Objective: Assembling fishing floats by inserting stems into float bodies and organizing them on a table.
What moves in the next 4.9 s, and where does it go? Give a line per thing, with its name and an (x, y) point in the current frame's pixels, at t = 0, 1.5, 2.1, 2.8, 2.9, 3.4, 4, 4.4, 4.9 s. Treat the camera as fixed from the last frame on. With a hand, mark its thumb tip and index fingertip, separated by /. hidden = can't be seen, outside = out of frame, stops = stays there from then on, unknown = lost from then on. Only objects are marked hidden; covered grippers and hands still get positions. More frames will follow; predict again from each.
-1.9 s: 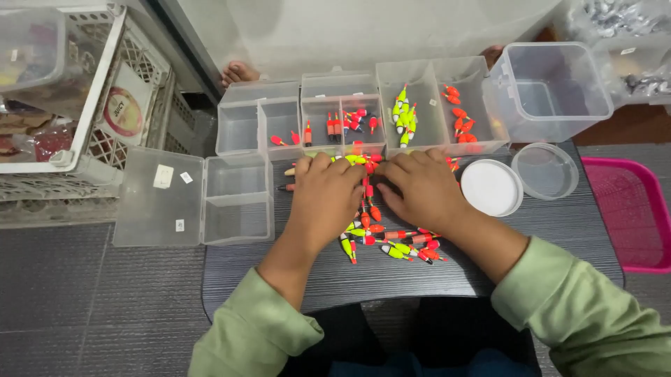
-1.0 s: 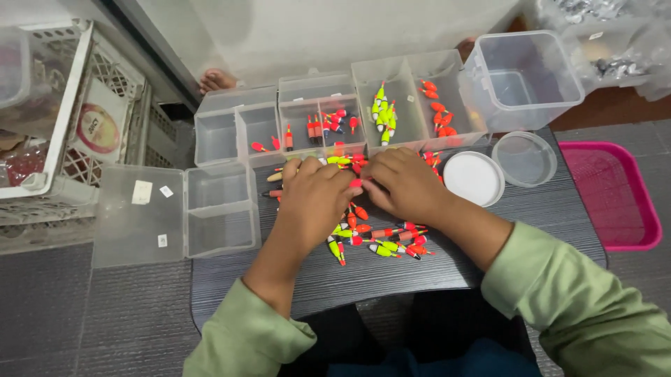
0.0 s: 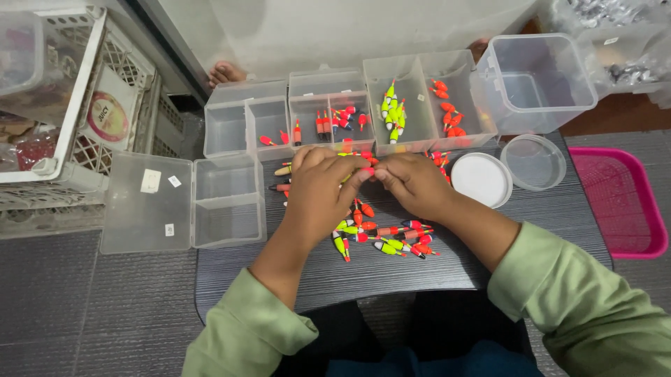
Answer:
small pink-red float: (370, 171) (369, 166) (357, 164) (268, 143) stops
left hand: (367, 173)/(366, 164) (370, 172)/(367, 159) (357, 164)/(357, 151) (354, 173)/(352, 166) (356, 170)/(354, 167) (359, 173)/(361, 166) stops
right hand: (378, 171)/(380, 181) (382, 162)/(384, 183) (379, 162)/(371, 166) (371, 176)/(371, 164) (373, 170)/(370, 160) (374, 170)/(375, 155) (374, 173)/(379, 162) (370, 177)/(372, 156) (372, 173)/(377, 160)

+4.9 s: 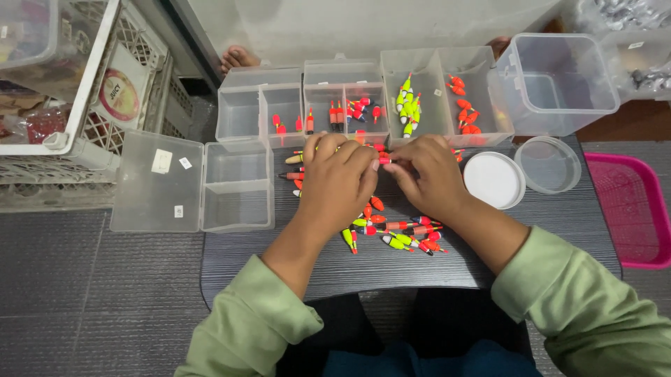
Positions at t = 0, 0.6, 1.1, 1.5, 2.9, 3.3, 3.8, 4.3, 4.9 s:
pink float with black base and yellow stem: (385, 160) (385, 159) (385, 160) (382, 160) (248, 156) stops
orange oval float: (377, 203) (377, 203) (377, 203) (377, 203) (387, 163) stops

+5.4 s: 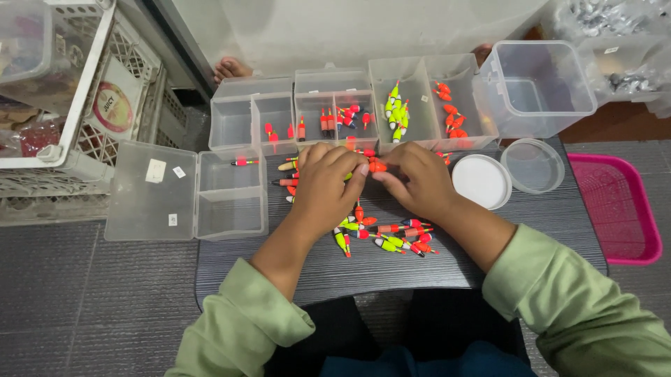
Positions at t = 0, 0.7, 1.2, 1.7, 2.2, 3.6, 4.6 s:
orange oval float: (377, 167) (436, 118) hidden hidden hidden hidden hidden
orange oval float: (359, 214) (359, 214) (365, 192) (372, 171) (369, 173) (376, 166) (375, 170)
left hand: (365, 167)/(368, 165) (362, 161)/(362, 151) (359, 165)/(362, 157) (372, 178)/(366, 173) (374, 177)/(367, 170) (374, 172)/(370, 163) (376, 177)/(374, 164)
right hand: (374, 175)/(386, 163) (435, 122)/(444, 114) (368, 220)/(358, 213) (380, 180)/(375, 164) (384, 175)/(384, 170) (391, 166)/(390, 171) (391, 169)/(389, 173)

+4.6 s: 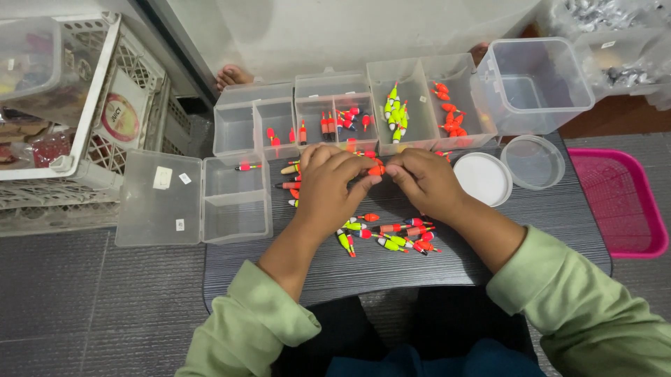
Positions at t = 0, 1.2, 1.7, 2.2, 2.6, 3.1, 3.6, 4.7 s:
orange oval float: (376, 170) (376, 168) (375, 167) (450, 104) (450, 104) hidden hidden hidden
left hand: (377, 177)/(375, 163) (378, 175)/(376, 161) (377, 170)/(376, 159) (363, 164)/(369, 145) (365, 169)/(371, 157) (372, 171)/(369, 160) (365, 171)/(365, 163) (364, 175)/(365, 168)
right hand: (392, 168)/(390, 173) (390, 168)/(387, 173) (391, 169)/(386, 169) (458, 119)/(461, 106) (386, 172)/(384, 160) (383, 179)/(383, 166) (382, 174)/(383, 165) (378, 178)/(383, 150)

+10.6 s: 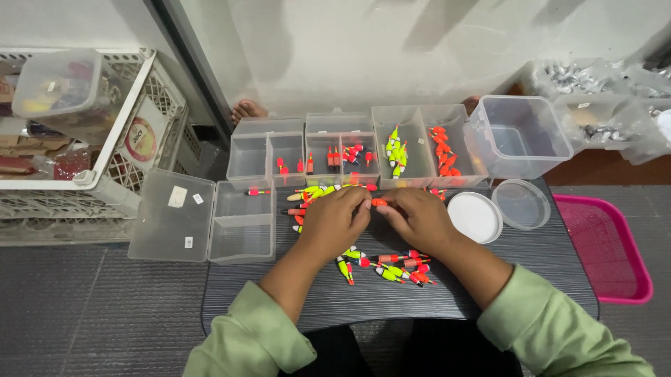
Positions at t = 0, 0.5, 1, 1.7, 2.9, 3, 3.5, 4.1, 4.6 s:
right hand: (383, 211)/(385, 200) (383, 210)/(383, 191) (381, 212)/(385, 196) (379, 211)/(386, 201) (374, 216)/(371, 202) (378, 214)/(373, 204) (382, 207)/(382, 199) (383, 208)/(384, 195) (384, 208)/(385, 201)

